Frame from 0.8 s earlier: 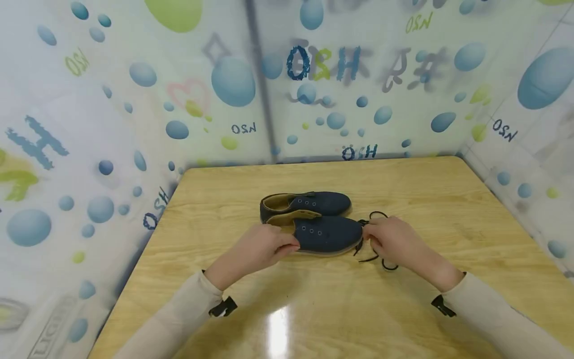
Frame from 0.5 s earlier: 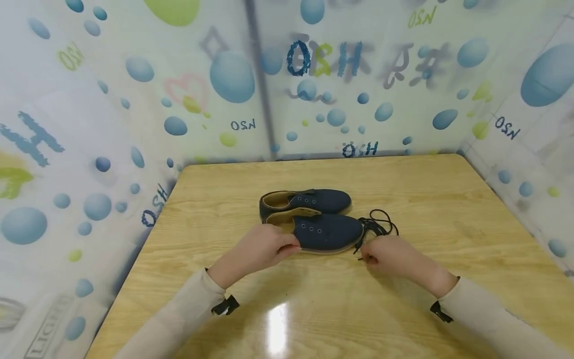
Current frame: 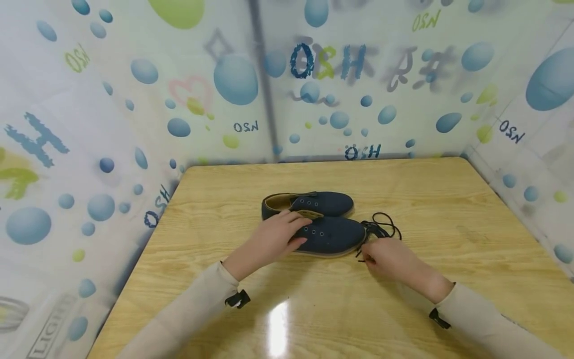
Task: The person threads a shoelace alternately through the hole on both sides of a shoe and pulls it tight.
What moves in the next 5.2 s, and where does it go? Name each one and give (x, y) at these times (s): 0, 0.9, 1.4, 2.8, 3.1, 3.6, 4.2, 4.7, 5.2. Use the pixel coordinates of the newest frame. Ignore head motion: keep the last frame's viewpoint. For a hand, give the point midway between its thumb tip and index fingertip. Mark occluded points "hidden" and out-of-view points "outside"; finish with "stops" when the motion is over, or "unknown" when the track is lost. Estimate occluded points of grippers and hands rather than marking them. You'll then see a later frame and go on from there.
black shoelace: (377, 229) (380, 233) (375, 233) (375, 234) (374, 233) (374, 234) (373, 233) (371, 231) (293, 181)
left hand: (305, 232) (318, 235) (318, 235) (318, 234) (317, 230) (314, 225) (317, 230) (316, 214) (271, 146)
right hand: (365, 262) (333, 236) (322, 238) (317, 237) stops

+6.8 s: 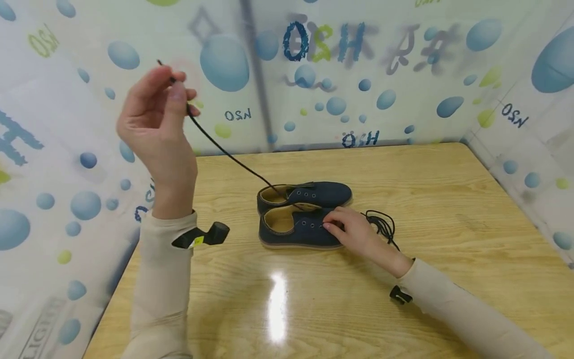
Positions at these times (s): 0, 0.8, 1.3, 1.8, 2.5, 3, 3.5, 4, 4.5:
black shoelace: (247, 168) (282, 252) (288, 249) (290, 249) (317, 206) (320, 207) (314, 205) (306, 167) (274, 154)
left hand: (179, 79) (309, 213) (309, 210) (311, 208) (310, 205) (316, 206) (314, 189) (284, 125) (221, 108)
right hand: (319, 225) (313, 204) (314, 204) (314, 205) (318, 209) stops

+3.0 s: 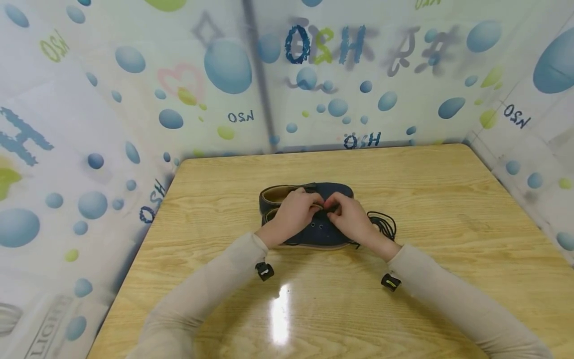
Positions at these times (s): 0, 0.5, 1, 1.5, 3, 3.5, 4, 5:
black shoelace: (321, 207) (315, 205) (307, 167) (275, 153) (315, 220) (317, 222) (263, 219) (291, 229)
left hand: (318, 207) (315, 189) (285, 126) (224, 110) (309, 221) (314, 226) (301, 223) (291, 227)
right hand: (321, 210) (322, 208) (320, 210) (320, 210) (312, 223) stops

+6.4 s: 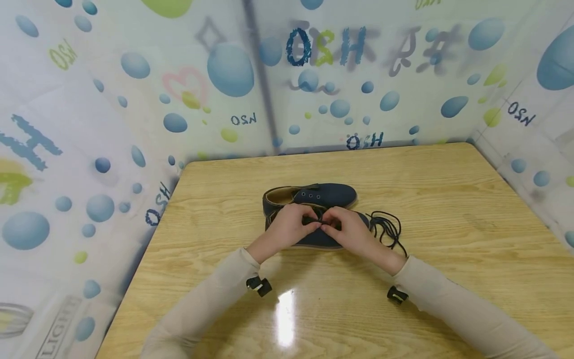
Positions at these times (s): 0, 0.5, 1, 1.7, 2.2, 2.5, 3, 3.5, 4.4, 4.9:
black shoelace: (317, 220) (317, 221) (287, 209) (283, 211) (325, 206) (325, 205) (325, 175) (337, 173) (315, 251) (318, 250)
left hand: (315, 223) (313, 221) (268, 197) (265, 184) (296, 223) (304, 215) (297, 192) (308, 195) (306, 212) (309, 213)
right hand: (316, 226) (316, 226) (316, 226) (317, 226) (335, 205) (335, 187) (343, 176) (340, 183) (314, 202) (309, 201)

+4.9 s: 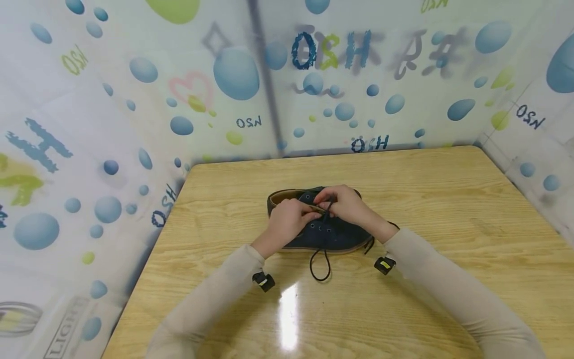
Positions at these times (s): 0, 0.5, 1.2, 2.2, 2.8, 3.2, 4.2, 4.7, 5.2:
black shoelace: (322, 253) (323, 253) (294, 207) (288, 209) (281, 205) (291, 209) (279, 193) stops
left hand: (313, 216) (311, 215) (273, 191) (267, 211) (254, 189) (278, 204) (291, 224) (303, 228) (300, 225)
right hand: (313, 204) (313, 203) (323, 208) (327, 206) (322, 215) (323, 211) (305, 227) stops

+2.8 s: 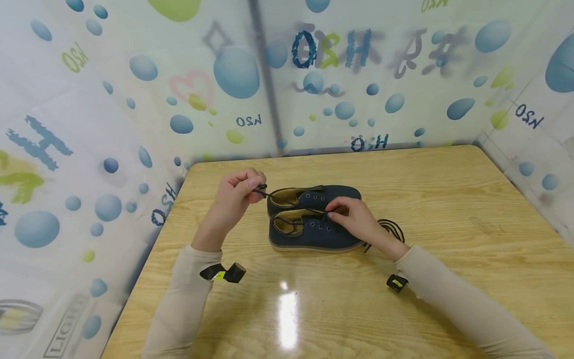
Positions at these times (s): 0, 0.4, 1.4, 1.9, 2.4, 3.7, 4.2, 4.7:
black shoelace: (282, 203) (291, 207) (279, 192) (276, 194) (276, 194) (315, 218) (317, 220) (278, 207)
left hand: (254, 187) (279, 202) (291, 222) (303, 227) (300, 223) (309, 221) (311, 223) (252, 163)
right hand: (322, 214) (323, 209) (305, 225) (307, 226) (306, 225) (310, 223) stops

